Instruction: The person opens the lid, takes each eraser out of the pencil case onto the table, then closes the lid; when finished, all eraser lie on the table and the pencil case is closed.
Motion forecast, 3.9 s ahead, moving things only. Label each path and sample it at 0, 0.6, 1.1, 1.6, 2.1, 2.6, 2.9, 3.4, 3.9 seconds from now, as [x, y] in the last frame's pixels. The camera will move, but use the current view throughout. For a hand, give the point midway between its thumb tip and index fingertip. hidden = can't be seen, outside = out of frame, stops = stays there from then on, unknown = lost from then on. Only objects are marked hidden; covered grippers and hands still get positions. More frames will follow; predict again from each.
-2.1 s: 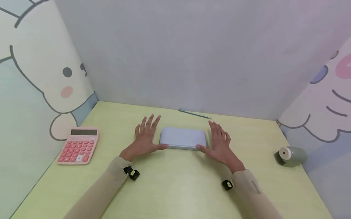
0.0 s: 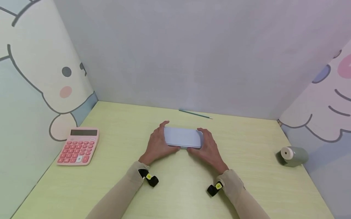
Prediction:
bright pink eraser: hidden hidden [200, 145] [200, 145] [200, 145] [200, 145] [200, 145] [200, 144] [213, 133]
right hand: [193, 140] [196, 138] [204, 131] [207, 123] [207, 126] [207, 143] [205, 146] [205, 144] [216, 132]

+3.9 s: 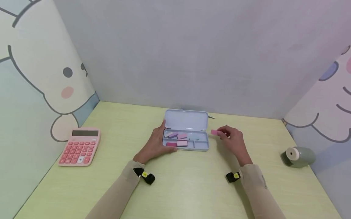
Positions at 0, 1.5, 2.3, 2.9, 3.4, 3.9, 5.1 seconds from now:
light blue eraser: [194, 137] [194, 137] [194, 137] [194, 137] [203, 131] [227, 132] [228, 135]
right hand: [219, 132] [207, 135] [196, 139] [198, 139] [208, 132] [232, 133] [229, 135]

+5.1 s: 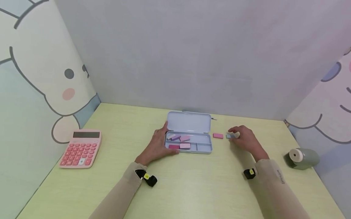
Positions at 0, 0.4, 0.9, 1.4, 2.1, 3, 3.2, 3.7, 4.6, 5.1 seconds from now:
pale pink eraser: [185, 146] [185, 146] [185, 146] [185, 146] [189, 144] [216, 140] [218, 140] [219, 141] hidden hidden
right hand: [231, 137] [216, 137] [197, 144] [189, 148] [194, 144] [222, 142] [225, 142] [226, 143] [200, 140] [190, 140]

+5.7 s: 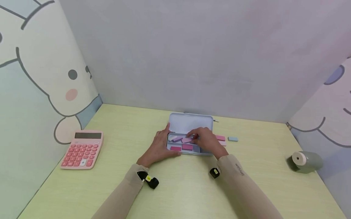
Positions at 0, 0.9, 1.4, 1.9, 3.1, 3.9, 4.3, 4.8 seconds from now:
lilac pink eraser: [187, 140] [190, 136] [203, 136] [219, 139] [234, 145] stops
right hand: [190, 142] [194, 139] [208, 139] [224, 142] [239, 147] [228, 141] [208, 140] [187, 139]

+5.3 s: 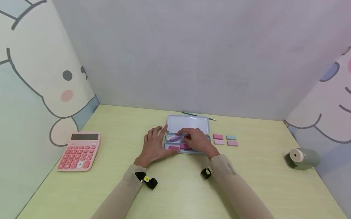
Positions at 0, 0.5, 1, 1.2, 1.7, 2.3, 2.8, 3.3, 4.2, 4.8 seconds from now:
purple eraser: [175, 139] [177, 139] [186, 138] [194, 139] [213, 144] [220, 148] stops
right hand: [180, 139] [180, 139] [191, 138] [198, 140] [218, 145] [226, 150] [225, 151] [225, 151] [185, 138] [172, 139]

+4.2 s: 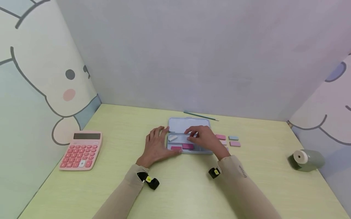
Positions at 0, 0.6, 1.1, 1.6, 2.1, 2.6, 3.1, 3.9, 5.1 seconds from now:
white eraser: [173, 138] [173, 138] [173, 138] [174, 137] [185, 136] [206, 138] [225, 143] [235, 149] [235, 148]
right hand: [187, 138] [174, 139] [173, 139] [174, 139] [186, 139] [210, 141] [229, 145] [241, 150] [201, 146]

